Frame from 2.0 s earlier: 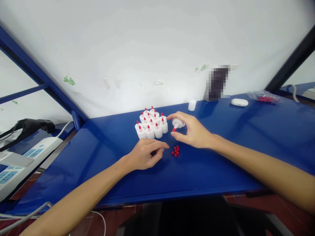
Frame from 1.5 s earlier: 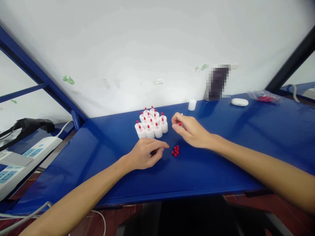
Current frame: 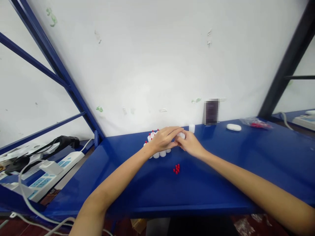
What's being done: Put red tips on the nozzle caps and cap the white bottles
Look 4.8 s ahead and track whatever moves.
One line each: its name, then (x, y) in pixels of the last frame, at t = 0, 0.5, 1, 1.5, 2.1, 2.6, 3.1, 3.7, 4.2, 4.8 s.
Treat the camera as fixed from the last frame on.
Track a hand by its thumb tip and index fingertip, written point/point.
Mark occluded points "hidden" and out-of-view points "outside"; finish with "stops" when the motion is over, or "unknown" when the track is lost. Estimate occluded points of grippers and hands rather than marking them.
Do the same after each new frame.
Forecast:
white nozzle cap with red tip: (181, 136) (176, 144) (181, 137) (183, 134) (172, 149) (170, 153) (168, 155) (163, 159) hidden hidden
left hand: (180, 140)/(183, 131) (168, 153)/(176, 143) (167, 158)/(173, 158) (166, 156)/(172, 157) (168, 154)/(173, 150) (167, 155)/(172, 154) (168, 157)/(168, 157) (165, 158)/(165, 157) (174, 166)/(181, 163) (174, 166)/(180, 164)
right hand: (173, 136)/(175, 139) (169, 146)/(170, 146) (180, 133)/(177, 136) (181, 131)/(179, 133) (170, 150)/(171, 155) (182, 137)/(182, 136) (181, 140)/(186, 142) (180, 138)/(178, 138) (178, 136)/(176, 137) (182, 140)/(186, 144)

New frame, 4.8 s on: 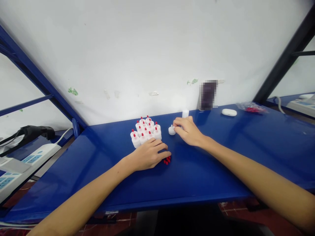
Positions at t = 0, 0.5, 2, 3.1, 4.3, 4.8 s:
white nozzle cap: (172, 129) (169, 134) (166, 140) (171, 126) (145, 136) hidden
small red tip: hidden (162, 139) (164, 143) hidden (149, 133) hidden
left hand: (164, 156)/(170, 154) (163, 147)/(164, 146) (161, 147)/(165, 145) (153, 141)/(159, 136) (149, 142)/(149, 140) (163, 156)/(168, 153)
right hand: (174, 127)/(178, 132) (167, 137)/(163, 133) (161, 144)/(161, 144) (166, 129)/(166, 129) (172, 129)/(177, 128) (170, 134)/(173, 131)

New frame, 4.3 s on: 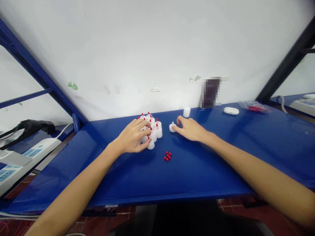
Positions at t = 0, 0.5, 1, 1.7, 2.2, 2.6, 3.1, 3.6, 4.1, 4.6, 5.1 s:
white nozzle cap: (173, 127) (172, 126) (170, 124) (164, 138) (167, 138) (165, 136) (166, 132) (167, 132) (160, 137) (144, 132) hidden
small red tip: hidden hidden hidden (159, 133) (159, 136) (160, 139) (164, 138) (166, 136) (157, 135) hidden hidden
left hand: (150, 139)/(150, 136) (163, 153)/(168, 150) (164, 149)/(165, 147) (157, 136)/(159, 133) (157, 137)/(158, 135) (158, 139)/(161, 136) (160, 139)/(166, 135) (159, 139)/(168, 135) (156, 137)/(158, 134) (149, 134)/(148, 133) (171, 160)/(172, 158)
right hand: (173, 127)/(177, 126) (170, 131)/(173, 128) (170, 130)/(168, 125) (166, 144)/(165, 142) (167, 143)/(163, 139) (162, 143)/(159, 137) (163, 137)/(161, 136) (160, 139)/(161, 135) (161, 137)/(158, 126) (172, 127)/(174, 128) (171, 135)/(170, 131)

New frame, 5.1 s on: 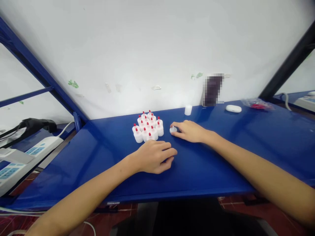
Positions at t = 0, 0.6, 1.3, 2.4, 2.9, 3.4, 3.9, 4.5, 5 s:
white nozzle cap: (173, 130) (172, 130) (166, 139) (168, 140) (166, 138) (166, 136) (170, 127) (165, 136) (161, 139)
left hand: (172, 158)/(173, 157) (168, 155)/(162, 157) (155, 136)/(157, 138) (159, 143)/(163, 140) (159, 143)/(163, 140) (160, 145)/(164, 141) (154, 139)/(160, 136) (163, 148)/(167, 149) (151, 136)/(152, 139)
right hand: (172, 133)/(171, 130) (167, 133)/(170, 131) (162, 145)/(166, 141) (158, 146)/(160, 142) (160, 153)/(160, 143) (159, 146)/(161, 142) (166, 128)/(165, 129) (163, 141)/(162, 137) (164, 139)/(174, 139)

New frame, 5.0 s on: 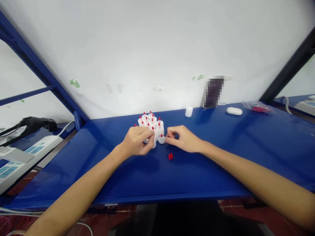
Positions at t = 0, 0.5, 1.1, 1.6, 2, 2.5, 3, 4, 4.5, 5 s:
white nozzle cap: (189, 109) (189, 109) (182, 117) (182, 119) (167, 129) (169, 134) (169, 135) (177, 123) (171, 127) (162, 135)
stack of white nozzle caps: (188, 113) (188, 113) (182, 123) (181, 125) stops
small red tip: hidden hidden hidden hidden (159, 130) (162, 133) (165, 138) hidden hidden (160, 131)
left hand: (152, 136)/(154, 139) (165, 152)/(174, 148) (166, 158)/(172, 156) (168, 154)/(171, 155) (157, 132)/(160, 130) (159, 135)/(162, 131) (161, 138)/(167, 135) (156, 136)/(164, 132) (160, 135)/(164, 129) (159, 134)/(160, 131)
right hand: (165, 139)/(175, 140) (194, 112)/(195, 114) (182, 118)/(178, 115) (179, 124)/(176, 122) (165, 134)/(161, 125) (164, 140)/(162, 134) (163, 141)/(163, 139) (171, 124)/(171, 124) (168, 127)/(166, 129) (178, 118)/(178, 114)

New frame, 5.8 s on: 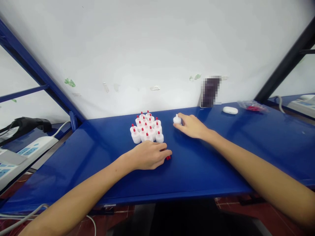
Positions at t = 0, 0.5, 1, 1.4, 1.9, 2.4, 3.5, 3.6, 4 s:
white nozzle cap: (177, 119) (180, 118) (178, 120) (178, 118) (163, 134) (168, 135) (164, 134) (164, 135) (159, 131)
small red tip: hidden hidden hidden hidden (161, 135) (161, 135) hidden hidden (158, 129)
left hand: (166, 157)/(170, 154) (166, 154)/(166, 152) (165, 150)/(167, 148) (163, 148)/(167, 145) (159, 138)/(161, 136) (160, 137)/(161, 136) (160, 141)/(164, 140) (160, 141)/(164, 140) (156, 131)/(158, 128)
right hand: (175, 124)/(177, 122) (177, 123)/(181, 122) (176, 124)/(178, 123) (175, 123)/(175, 119) (164, 140)/(156, 131) (168, 140)/(165, 137) (160, 143)/(162, 138) (160, 141)/(161, 138) (166, 128)/(164, 117)

